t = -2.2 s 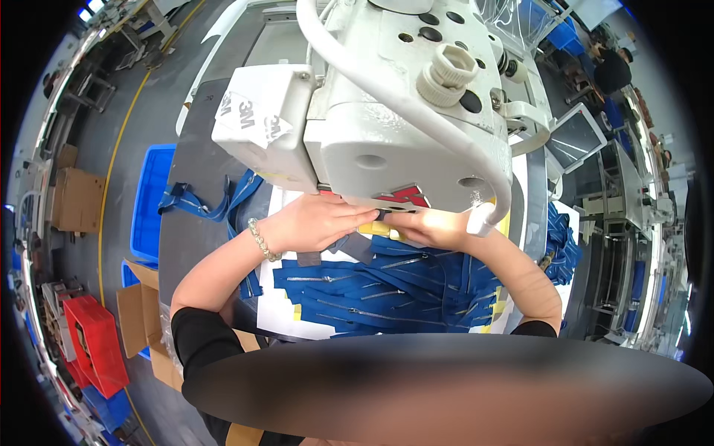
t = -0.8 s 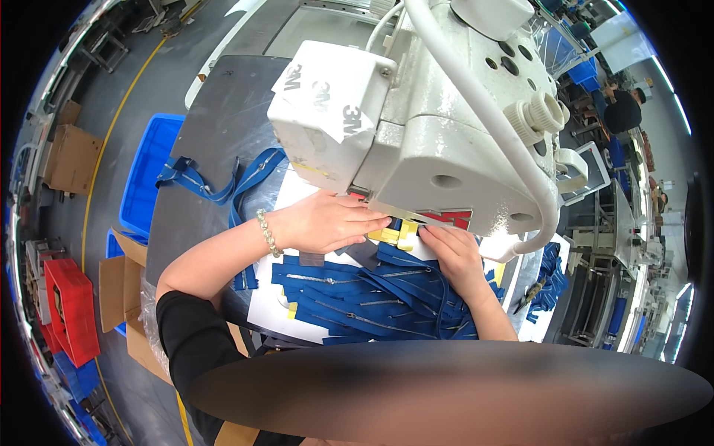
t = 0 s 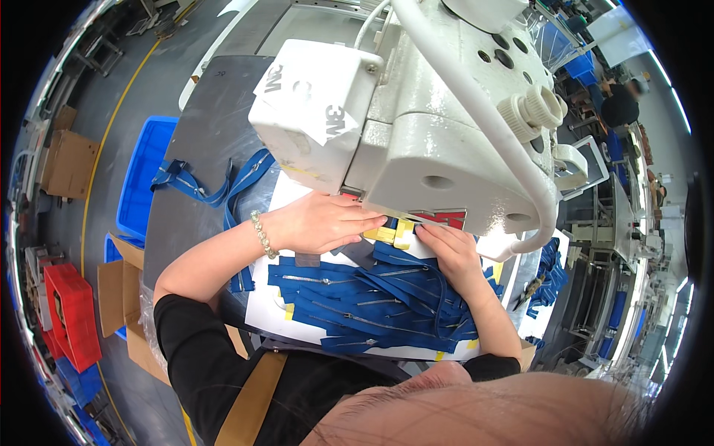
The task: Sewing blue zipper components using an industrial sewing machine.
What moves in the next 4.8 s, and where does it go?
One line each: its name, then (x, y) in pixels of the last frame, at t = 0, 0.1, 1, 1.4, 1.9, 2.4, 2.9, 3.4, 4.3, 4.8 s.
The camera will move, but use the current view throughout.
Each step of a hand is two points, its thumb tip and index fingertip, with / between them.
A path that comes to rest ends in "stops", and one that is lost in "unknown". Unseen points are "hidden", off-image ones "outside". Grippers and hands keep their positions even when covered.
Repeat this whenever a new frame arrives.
right hand: (438, 245)/(420, 229) (438, 244)/(421, 229) (432, 251)/(420, 230) (436, 249)/(423, 228) (410, 234)/(404, 225) (404, 235)/(402, 225) (404, 234)/(402, 226) (427, 239)/(421, 224) (432, 247)/(421, 230) (433, 246)/(422, 231)

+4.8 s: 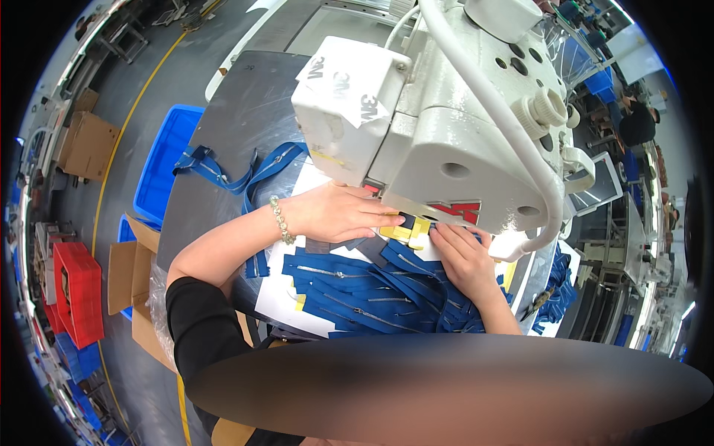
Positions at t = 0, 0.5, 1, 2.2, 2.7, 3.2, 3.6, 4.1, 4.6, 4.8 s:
left hand: (374, 236)/(400, 221) (372, 238)/(400, 221) (373, 238)/(402, 220) (375, 248)/(403, 220) (377, 247)/(401, 222) (381, 243)/(402, 218) (374, 231)/(392, 210) (381, 237)/(399, 218) (378, 239)/(394, 216) (375, 234)/(389, 209)
right hand: (445, 251)/(435, 234) (445, 251)/(435, 234) (446, 253)/(435, 234) (422, 250)/(408, 229) stops

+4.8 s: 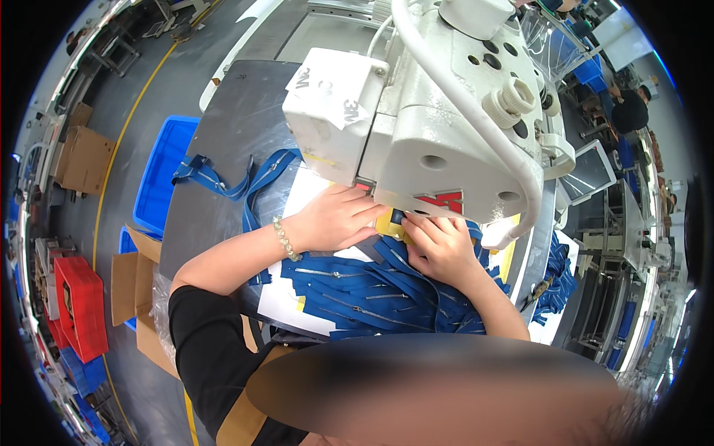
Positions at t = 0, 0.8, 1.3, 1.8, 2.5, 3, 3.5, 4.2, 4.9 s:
right hand: (416, 243)/(408, 224) (415, 244)/(411, 225) (427, 248)/(418, 230) stops

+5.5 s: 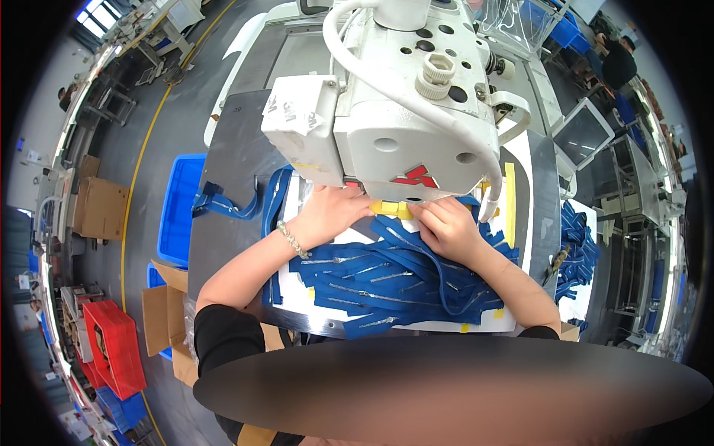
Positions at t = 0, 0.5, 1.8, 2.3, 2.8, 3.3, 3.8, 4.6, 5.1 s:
blue zipper with grey end tabs: (444, 275) (450, 268) (443, 273) (441, 271) (438, 271) (441, 270) (441, 271) (426, 257) (409, 262)
left hand: (366, 216)/(372, 200) (370, 204)/(363, 193) (378, 231)/(373, 198) (380, 231)/(373, 196) (380, 230)/(373, 196) (380, 230)/(375, 200) (380, 229)/(374, 209) (390, 243)/(406, 206) (380, 270)/(409, 244)
right hand: (424, 223)/(414, 209) (430, 214)/(423, 202) (435, 231)/(431, 221) (432, 224)/(433, 215) (437, 216)/(434, 190) (424, 217)/(423, 207) (421, 223)/(404, 207) (454, 262)/(436, 242) (398, 332)/(366, 315)

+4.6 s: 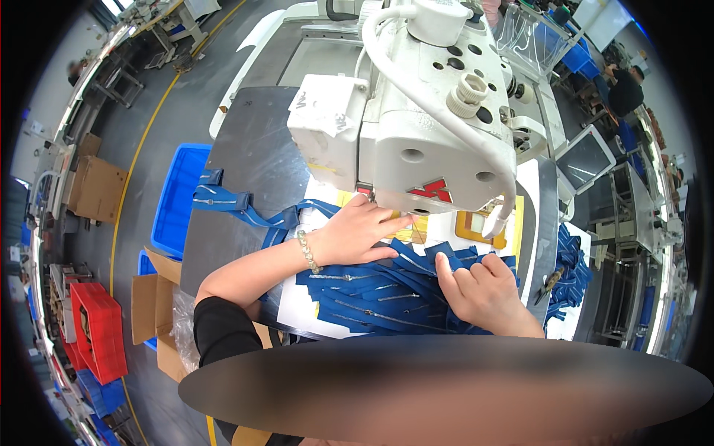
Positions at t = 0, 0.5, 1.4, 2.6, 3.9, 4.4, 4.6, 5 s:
blue zipper with grey end tabs: (430, 273) (421, 281) (246, 219) (242, 212) stops
blue zipper: hidden hidden (433, 292) (434, 292) (435, 299) (434, 304) stops
small grey fabric patch: hidden hidden (373, 250) (399, 256) (397, 246) stops
left hand: (393, 256)/(412, 221) (389, 285)/(416, 260) (270, 174)/(278, 159) (395, 277)/(408, 252) (396, 251)/(381, 249) stops
right hand: (457, 280)/(441, 260) (397, 345)/(368, 328) (395, 286)/(388, 264) (412, 252)/(412, 252) (403, 257)/(401, 248) stops

